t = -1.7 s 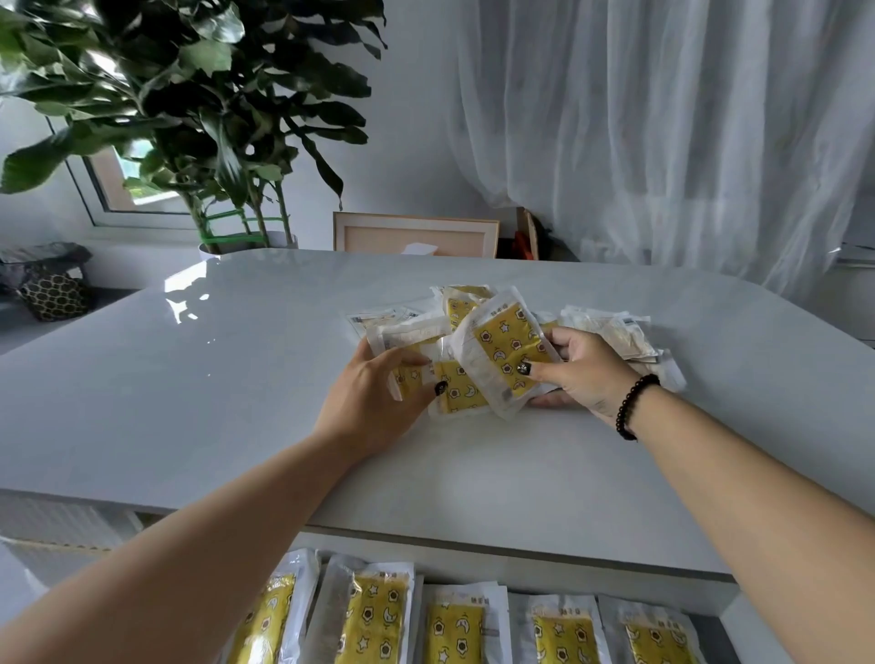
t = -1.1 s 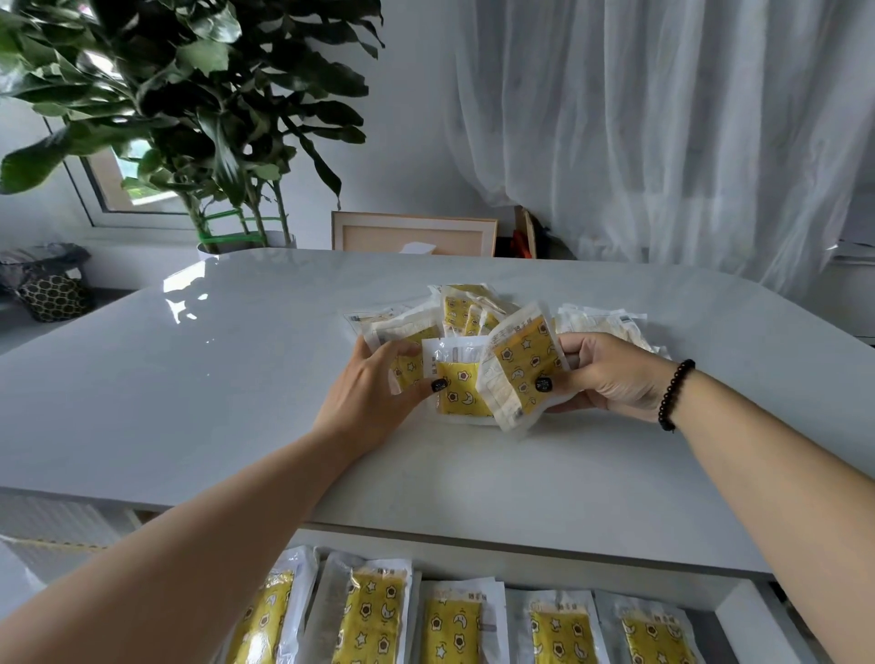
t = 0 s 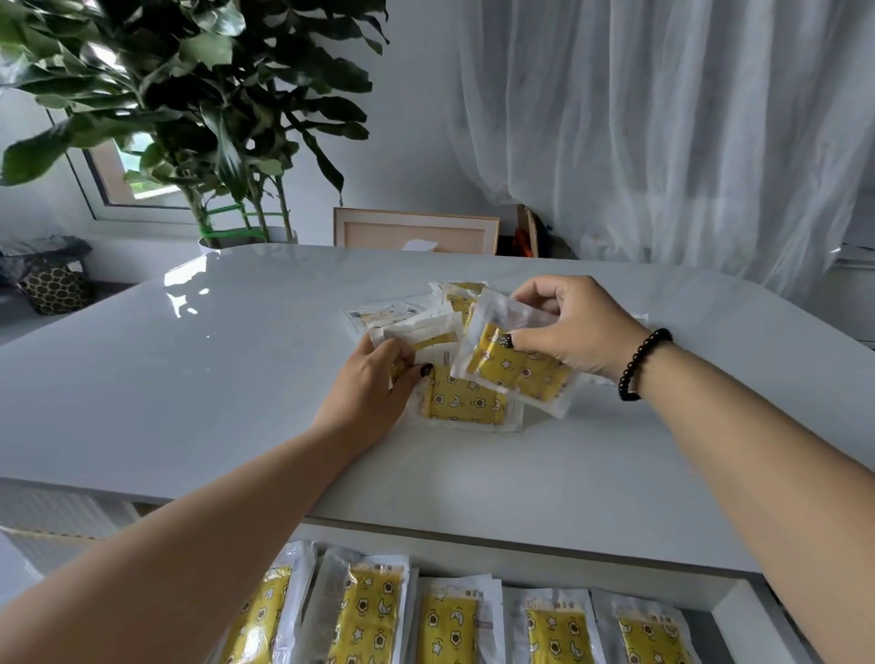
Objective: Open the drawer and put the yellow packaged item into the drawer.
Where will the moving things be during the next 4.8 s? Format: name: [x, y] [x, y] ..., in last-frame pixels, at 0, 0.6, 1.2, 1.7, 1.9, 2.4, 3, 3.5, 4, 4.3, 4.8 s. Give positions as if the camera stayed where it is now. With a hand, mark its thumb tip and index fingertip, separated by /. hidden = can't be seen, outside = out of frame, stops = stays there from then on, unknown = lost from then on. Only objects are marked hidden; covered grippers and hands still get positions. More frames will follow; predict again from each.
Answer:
yellow patterned packets: [520, 363] [485, 385] [467, 386] [460, 384] [474, 392] [487, 468] [528, 660] [504, 611] [495, 622] [486, 623] [471, 625]
yellow patterned packets: [418, 340] [419, 339] [421, 350] [421, 356] [424, 368] [350, 405] [379, 553] [389, 597] [383, 614] [417, 612] [481, 626]
left hand: [415, 369]/[406, 362] [415, 363]/[407, 360] [447, 391]/[430, 356] [431, 392]/[437, 371] [434, 394]/[423, 397] [277, 454]/[268, 445] [263, 661]/[259, 655] [280, 659]/[276, 652] outside/[284, 625] outside/[292, 542] [413, 663]/[411, 635]
right hand: [509, 341]/[503, 317] [471, 379]/[470, 341] [448, 387]/[461, 345] [461, 387]/[450, 359] [468, 395]/[472, 379] [427, 504]/[442, 459] outside [465, 642]/[474, 633] [464, 617]/[514, 596] [396, 591]/[374, 593] outside

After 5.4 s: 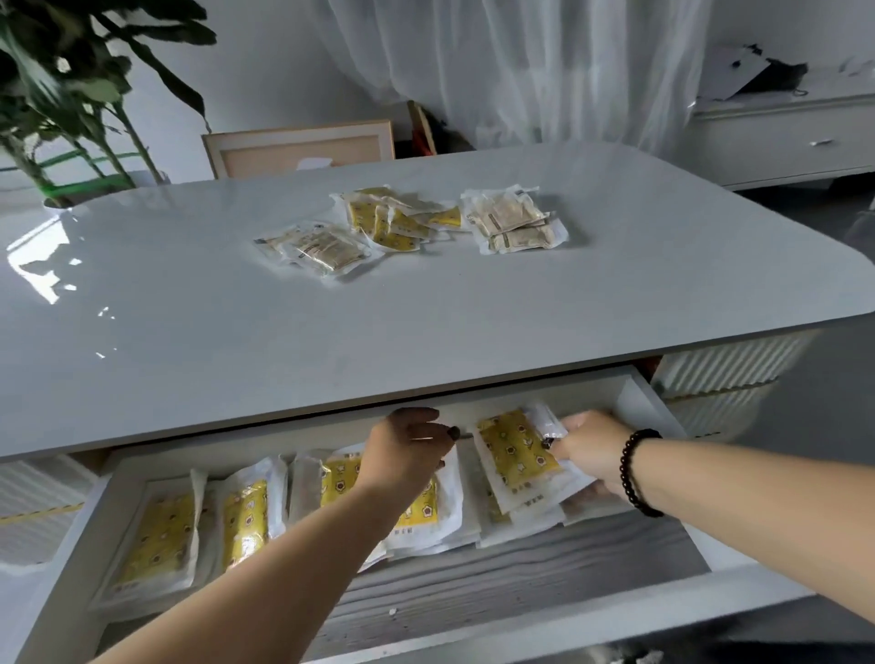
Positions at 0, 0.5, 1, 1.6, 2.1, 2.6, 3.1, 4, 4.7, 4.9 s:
yellow patterned packets: [520, 453] [485, 469] [488, 472] [497, 454] stops
yellow patterned packets: [328, 251] [328, 251] [328, 251] [328, 251] [328, 251] [327, 245] [329, 249] [320, 247] [284, 243] [285, 202]
yellow patterned packets: [390, 226] [390, 226] [390, 226] [390, 226] [390, 226] [385, 220] [347, 205] [383, 224] [388, 232] [381, 226]
left hand: [452, 433]/[441, 415] [452, 550]/[448, 450] [480, 514]/[464, 425] [340, 328]/[366, 318] [332, 267]/[328, 251] [317, 254]/[324, 237] [302, 231]/[285, 213] [303, 236]/[302, 220] [286, 246]/[305, 225] [313, 218]/[319, 231]
right hand: [542, 447]/[545, 428] [522, 469]/[524, 472] [528, 460]/[530, 454] [491, 320]/[488, 329] [417, 257]/[406, 252] [396, 229]/[400, 234] [362, 217]/[362, 218] [383, 238]/[407, 231] [403, 242]/[392, 222] [400, 242]/[382, 220]

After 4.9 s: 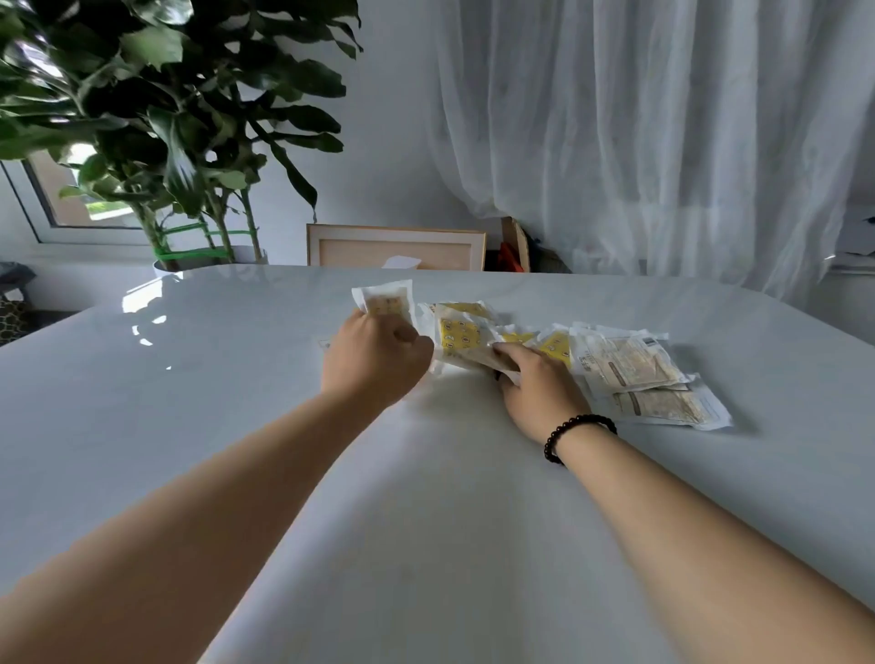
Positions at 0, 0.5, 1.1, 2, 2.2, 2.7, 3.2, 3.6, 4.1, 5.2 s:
yellow patterned packets: [387, 311] [469, 339] [454, 326] [441, 359] [438, 355] [420, 360] [311, 422] outside outside outside
yellow patterned packets: [488, 349] [535, 332] [542, 352] [510, 362] [509, 360] [524, 362] [605, 449] outside outside outside
left hand: [415, 335]/[418, 350] [474, 350]/[435, 343] [424, 335]/[423, 344] [475, 390]/[482, 380] [483, 383]/[475, 370] [425, 390]/[437, 334] [342, 445]/[336, 350] outside/[183, 629] outside outside
right hand: [510, 374]/[492, 344] [543, 340]/[539, 338] [553, 333]/[556, 342] [495, 350]/[500, 332] [493, 366]/[495, 336] [516, 373]/[523, 349] [575, 466]/[568, 408] outside outside outside

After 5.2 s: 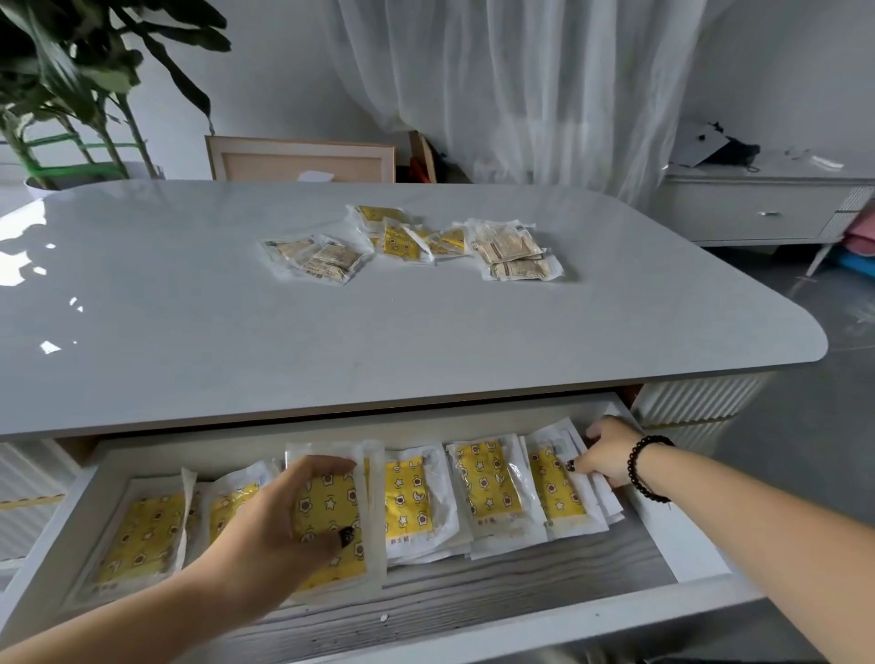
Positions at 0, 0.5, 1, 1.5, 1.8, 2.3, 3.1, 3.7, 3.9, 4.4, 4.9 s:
yellow patterned packets: [332, 523] [340, 513] [321, 524] [167, 510] [124, 535] [123, 532] [100, 548] hidden hidden hidden hidden
yellow patterned packets: [330, 261] [330, 261] [330, 261] [330, 261] [330, 261] [330, 261] [330, 261] [330, 261] [342, 254] [344, 265] [347, 265]
left hand: [338, 547]/[356, 476] [349, 532]/[326, 411] [338, 552]/[294, 441] [165, 513]/[163, 448] [97, 537]/[105, 492] [106, 593]/[130, 510] [230, 350]/[242, 340] [318, 269]/[315, 237] [347, 271]/[337, 242] [360, 282]/[345, 248] [368, 280]/[338, 263]
right hand: [569, 470]/[588, 434] [491, 437]/[492, 442] [354, 504]/[363, 495] [213, 510]/[223, 494] [177, 508]/[182, 509] [178, 512]/[187, 508] [388, 341]/[377, 344] [432, 250]/[429, 243] [425, 245]/[431, 236] [427, 251]/[432, 238] [434, 248]/[440, 262]

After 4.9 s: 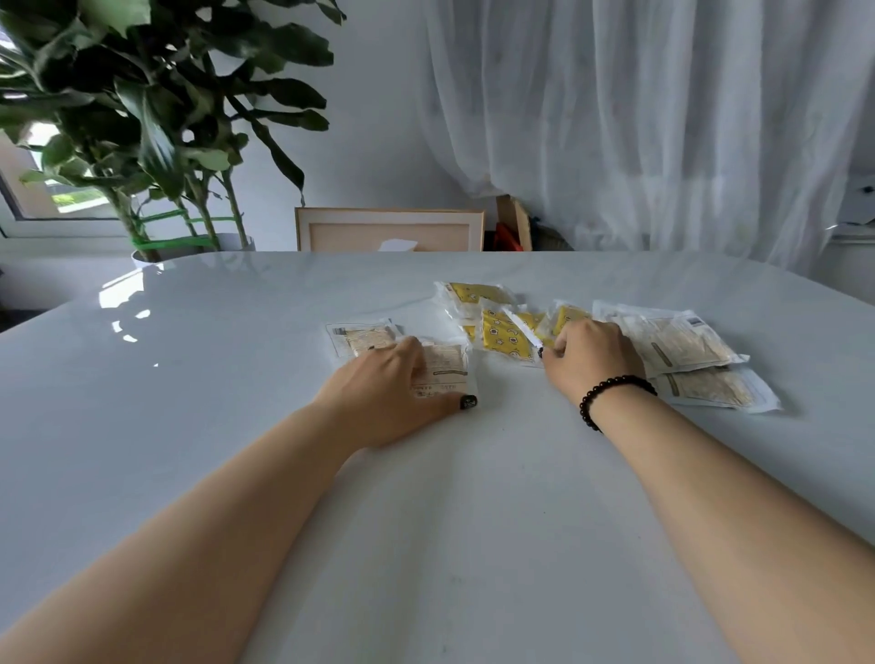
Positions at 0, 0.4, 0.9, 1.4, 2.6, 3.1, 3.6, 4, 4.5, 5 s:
yellow patterned packets: [437, 370] [445, 366] [406, 338] [421, 351] [447, 353] [407, 313] [362, 323] [408, 345] [426, 344] [429, 343]
yellow patterned packets: [507, 334] [507, 334] [507, 334] [507, 334] [507, 334] [507, 334] [503, 353] [495, 359] [492, 371] [489, 376]
left hand: [467, 396]/[424, 362] [459, 376]/[454, 345] [397, 336]/[376, 271] [393, 324]/[417, 337] [431, 381]/[377, 280] [401, 340]/[405, 319] [356, 331]/[348, 332] [394, 347]/[396, 348] [410, 361]/[418, 352] [417, 344]/[426, 334]
right hand: [555, 344]/[566, 365] [564, 300]/[562, 306] [549, 306]/[545, 312] [535, 295]/[523, 284] [474, 351]/[482, 320] [488, 343]/[490, 337] [506, 348]/[504, 336] [494, 363]/[498, 338] [451, 406]/[458, 345] [461, 399]/[479, 383]

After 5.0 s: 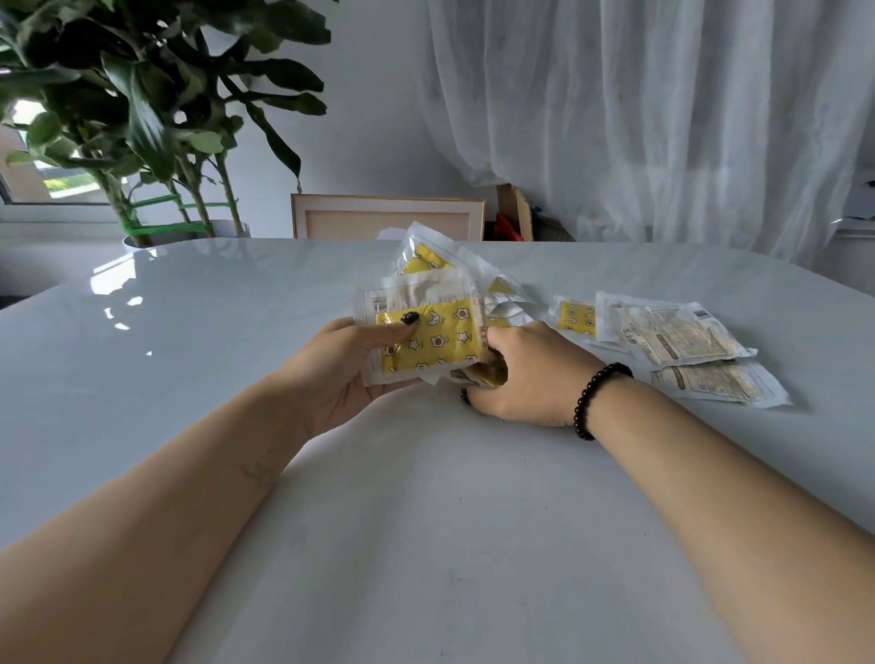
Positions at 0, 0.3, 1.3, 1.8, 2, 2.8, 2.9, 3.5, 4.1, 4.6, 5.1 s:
yellow patterned packets: [428, 333] [420, 308] [445, 344] [422, 369] [421, 367] [432, 342] [432, 339] [401, 312] [412, 333] [315, 361] outside
yellow patterned packets: [489, 367] [511, 322] [531, 330] [462, 356] [470, 344] [462, 348] [465, 345] [505, 333] [524, 348] hidden hidden
left hand: [415, 333]/[425, 322] [402, 307]/[418, 292] [421, 335]/[428, 342] [430, 347]/[435, 359] [427, 348]/[433, 340] [441, 380]/[450, 345] [442, 380]/[448, 346] [399, 344]/[414, 321] [389, 373]/[419, 358] [287, 425]/[323, 394] outside
right hand: [460, 391]/[479, 374] [489, 324]/[519, 342] [514, 298]/[525, 320] [451, 369]/[429, 349] [471, 336]/[485, 284] [459, 347]/[488, 295] [460, 349]/[491, 300] [488, 344]/[501, 311] [503, 365]/[511, 334] [606, 393]/[587, 317] outside

